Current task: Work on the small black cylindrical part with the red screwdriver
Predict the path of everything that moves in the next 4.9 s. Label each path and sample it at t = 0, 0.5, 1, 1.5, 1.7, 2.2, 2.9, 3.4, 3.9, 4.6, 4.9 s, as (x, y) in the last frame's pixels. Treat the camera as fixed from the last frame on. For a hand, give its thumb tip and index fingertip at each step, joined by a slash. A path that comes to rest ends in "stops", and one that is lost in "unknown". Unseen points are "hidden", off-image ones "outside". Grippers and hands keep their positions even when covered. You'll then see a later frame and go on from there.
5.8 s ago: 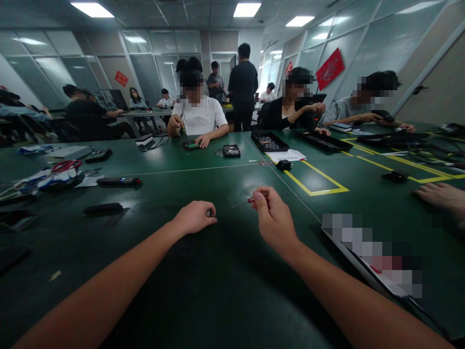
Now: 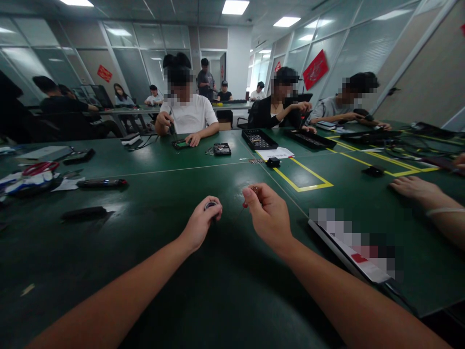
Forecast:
red screwdriver: (246, 204) (243, 199) (238, 200) (235, 201) (232, 205) (233, 205) (234, 206) (237, 202) (238, 201) (233, 205) (236, 204)
small black cylindrical part: (211, 207) (217, 212) (215, 212) (214, 211) (213, 211) (213, 212) (214, 212) (214, 212) (213, 210) (214, 214) (215, 215)
left hand: (220, 208)/(220, 207) (227, 217)/(226, 207) (225, 214)/(224, 204) (222, 214)/(222, 202) (221, 214)/(222, 203) (221, 215)/(222, 204) (221, 215)/(222, 205) (221, 214)/(223, 204) (219, 214)/(222, 203) (220, 217)/(224, 206) (221, 218)/(226, 207)
right hand: (244, 189)/(244, 198) (250, 190)/(244, 192) (242, 194)/(240, 197) (240, 197)/(236, 197) (233, 204)/(232, 204) (239, 200)/(233, 200) (238, 199)/(232, 204) (244, 194)/(238, 197) (246, 192)/(241, 196) (233, 201)/(231, 203) (238, 197)/(236, 203)

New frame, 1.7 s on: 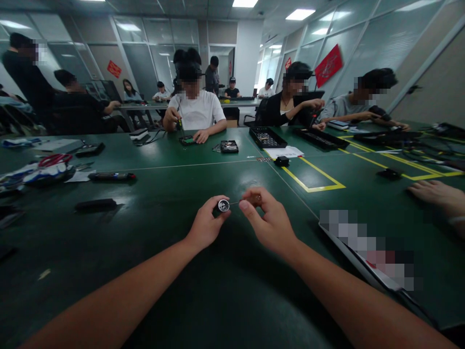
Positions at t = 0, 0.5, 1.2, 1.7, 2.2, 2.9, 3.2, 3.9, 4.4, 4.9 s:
right hand: (243, 201)/(241, 201) (249, 198)/(242, 197) (248, 196)/(241, 201) (254, 191)/(247, 194) (256, 190)/(250, 194) (243, 198)/(240, 200) (248, 194)/(245, 200) stops

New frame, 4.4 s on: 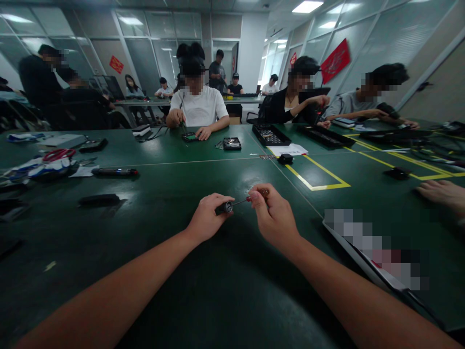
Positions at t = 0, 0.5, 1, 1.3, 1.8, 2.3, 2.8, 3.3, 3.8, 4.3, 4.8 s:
small black cylindrical part: (225, 207) (225, 210) (224, 208) (224, 208) (224, 208) (224, 208) (224, 207) (221, 204) (224, 203) (233, 222) (219, 208)
small round metal insert: (229, 207) (230, 209) (229, 207) (228, 207) (229, 207) (230, 207) (229, 206) (235, 218) (235, 218) hidden hidden
left hand: (230, 212)/(235, 200) (231, 214)/(236, 202) (230, 212)/(235, 201) (230, 212)/(235, 201) (230, 213)/(236, 201) (230, 212)/(235, 201) (229, 212)/(234, 201) (225, 209)/(230, 198) (227, 207)/(230, 197) (236, 227)/(240, 218) (226, 211)/(225, 212)

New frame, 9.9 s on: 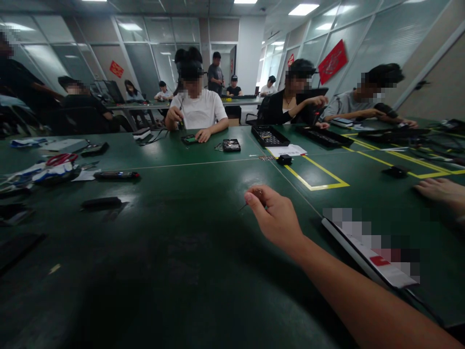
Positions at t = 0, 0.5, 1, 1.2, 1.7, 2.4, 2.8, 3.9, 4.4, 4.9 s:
small black cylindrical part: hidden (192, 202) (225, 214) (227, 216) (225, 211) stops
right hand: (245, 194)/(244, 198) (248, 193)/(246, 191) (252, 191)/(255, 201) (255, 191)/(253, 197) (250, 194)/(249, 195) (248, 197)/(241, 209) (250, 195)/(245, 202) (252, 191)/(248, 196) (256, 189)/(252, 195) (252, 193)/(246, 197)

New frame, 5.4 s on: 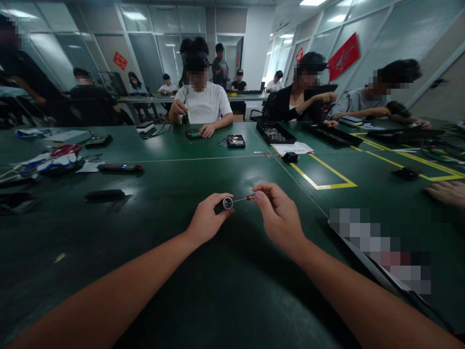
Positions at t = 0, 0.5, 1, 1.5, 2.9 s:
red screwdriver: (250, 198) (260, 191) (251, 194) (255, 195) (266, 187)
small black cylindrical part: (225, 205) (223, 202) (224, 206) (225, 208) (252, 223)
left hand: (231, 210)/(233, 197) (228, 206)/(232, 194) (230, 211)/(235, 198) (231, 212)/(236, 200) (248, 227)/(255, 222)
right hand: (256, 192)/(251, 192) (268, 179)/(263, 186) (257, 188)/(253, 190) (259, 188)/(255, 193) (274, 182)/(268, 184)

